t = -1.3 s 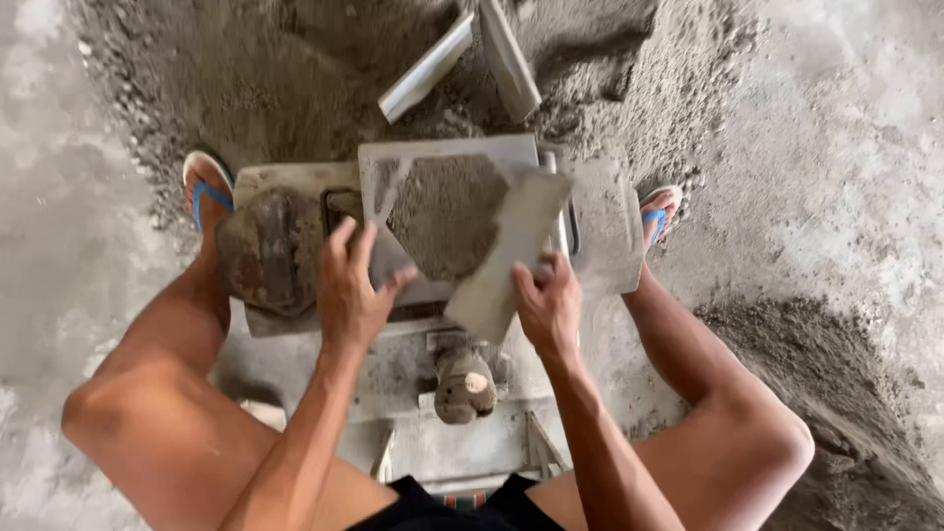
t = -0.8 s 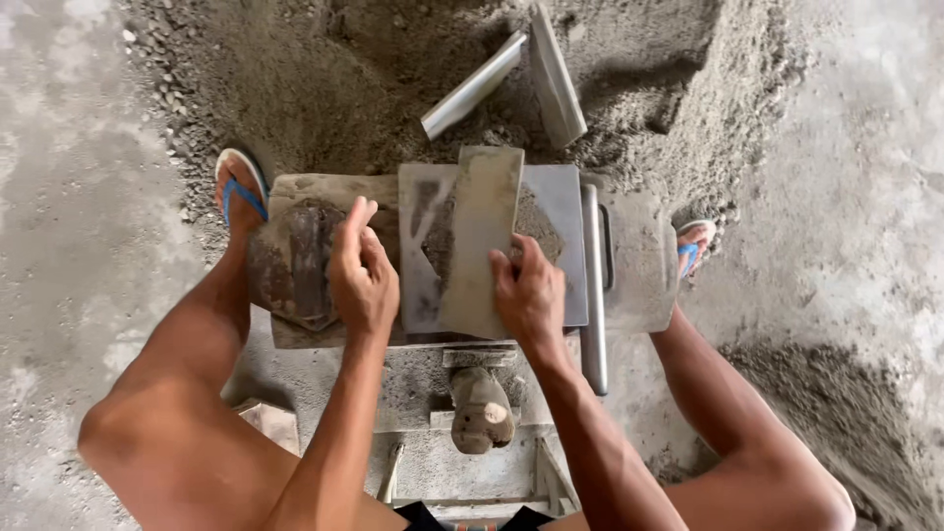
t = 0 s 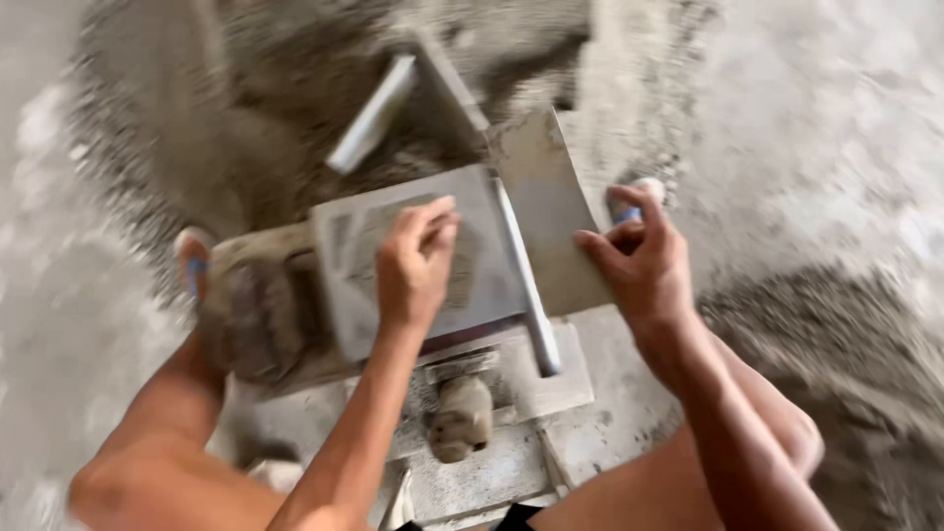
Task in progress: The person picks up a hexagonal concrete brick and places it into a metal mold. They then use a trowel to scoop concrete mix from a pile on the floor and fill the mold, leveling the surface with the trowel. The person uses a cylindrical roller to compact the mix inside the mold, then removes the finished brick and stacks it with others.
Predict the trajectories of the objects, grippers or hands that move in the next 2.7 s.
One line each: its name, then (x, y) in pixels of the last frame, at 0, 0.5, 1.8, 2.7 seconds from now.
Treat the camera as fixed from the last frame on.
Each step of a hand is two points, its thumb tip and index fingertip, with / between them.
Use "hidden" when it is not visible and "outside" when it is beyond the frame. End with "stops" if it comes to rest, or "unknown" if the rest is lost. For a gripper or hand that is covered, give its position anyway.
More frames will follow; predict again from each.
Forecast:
flat rectangular metal scraper trowel: (549, 211) (919, 425) hidden hidden
dark hexagonal press plate with handle: (254, 320) hidden (255, 338) (420, 265)
left hand: (450, 237)/(451, 221) (942, 409)/(933, 399) (221, 348)/(183, 348) (376, 289)/(377, 252)
right hand: (577, 250)/(607, 201) (943, 425)/outside (191, 321)/(173, 333) (405, 285)/(391, 251)

